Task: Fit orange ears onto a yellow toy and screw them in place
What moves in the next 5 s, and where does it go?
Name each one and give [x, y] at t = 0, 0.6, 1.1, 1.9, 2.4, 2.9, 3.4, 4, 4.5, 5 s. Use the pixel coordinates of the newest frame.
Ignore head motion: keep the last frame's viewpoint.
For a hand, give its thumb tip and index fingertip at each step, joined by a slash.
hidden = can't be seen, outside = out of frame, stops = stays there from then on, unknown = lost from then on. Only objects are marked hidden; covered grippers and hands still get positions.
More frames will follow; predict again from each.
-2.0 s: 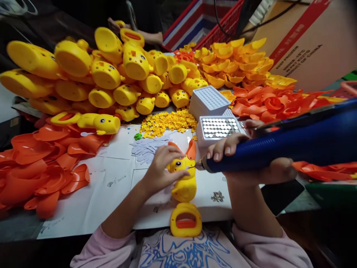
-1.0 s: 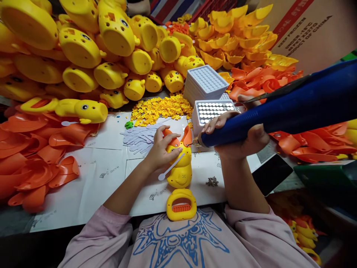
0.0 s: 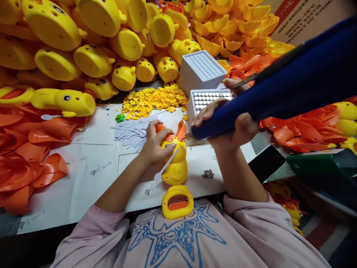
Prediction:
blue electric screwdriver: [273, 95] [318, 119] [318, 119] [320, 123] [283, 123] [259, 119] [256, 126] [254, 135] [318, 112] [308, 117]
left hand: [172, 145]/[173, 136] [181, 147]/[173, 139] [148, 140]/[150, 117] [168, 134]/[154, 117] [170, 138]/[158, 119] [171, 137]/[160, 120] [172, 138]/[161, 120] [172, 138]/[161, 121] [169, 138]/[159, 120] [172, 142]/[166, 125]
right hand: [250, 114]/[230, 100] [282, 125]/[263, 120] [282, 122]/[268, 125] [296, 124]/[273, 127] [305, 124]/[270, 95] [267, 124]/[254, 81] [254, 132]/[226, 120] [233, 148]/[207, 127] [285, 117]/[268, 121] [281, 117]/[272, 118]

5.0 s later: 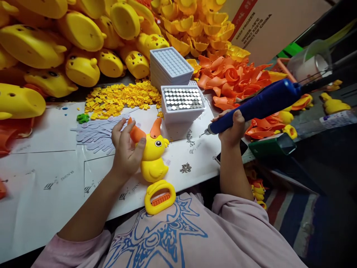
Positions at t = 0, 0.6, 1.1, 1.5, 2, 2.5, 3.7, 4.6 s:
blue electric screwdriver: [255, 108] [261, 133] [263, 129] [253, 125] [237, 88] [233, 87] [254, 87] [253, 103]
left hand: [145, 140]/[137, 123] [177, 159]/[175, 155] [170, 156]/[166, 158] [168, 154]/[159, 148] [163, 151]/[152, 133] [164, 151]/[154, 132] [160, 155]/[145, 136] unknown
right hand: [237, 109]/[232, 111] [292, 140]/[248, 129] [294, 154]/[258, 120] [275, 137]/[236, 120] [221, 97]/[196, 95] [216, 98]/[196, 89] [230, 99]/[219, 96] [239, 110]/[247, 111]

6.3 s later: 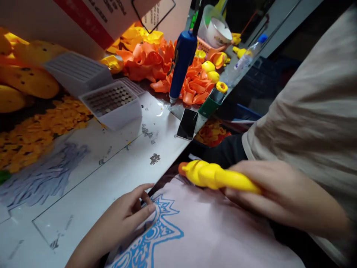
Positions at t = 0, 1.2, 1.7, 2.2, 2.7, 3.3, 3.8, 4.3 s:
left hand: [155, 203]/[155, 187] [114, 186]/[119, 177] [41, 184]/[45, 182] [30, 190]/[24, 196] [43, 187]/[36, 192] [48, 188]/[39, 194] [55, 186]/[48, 189] [52, 185]/[45, 189]
right hand: [235, 155]/[239, 154] [186, 116]/[187, 114] [134, 129]/[128, 131] [115, 135]/[113, 139] [117, 136]/[118, 141] [120, 133]/[122, 139] stops

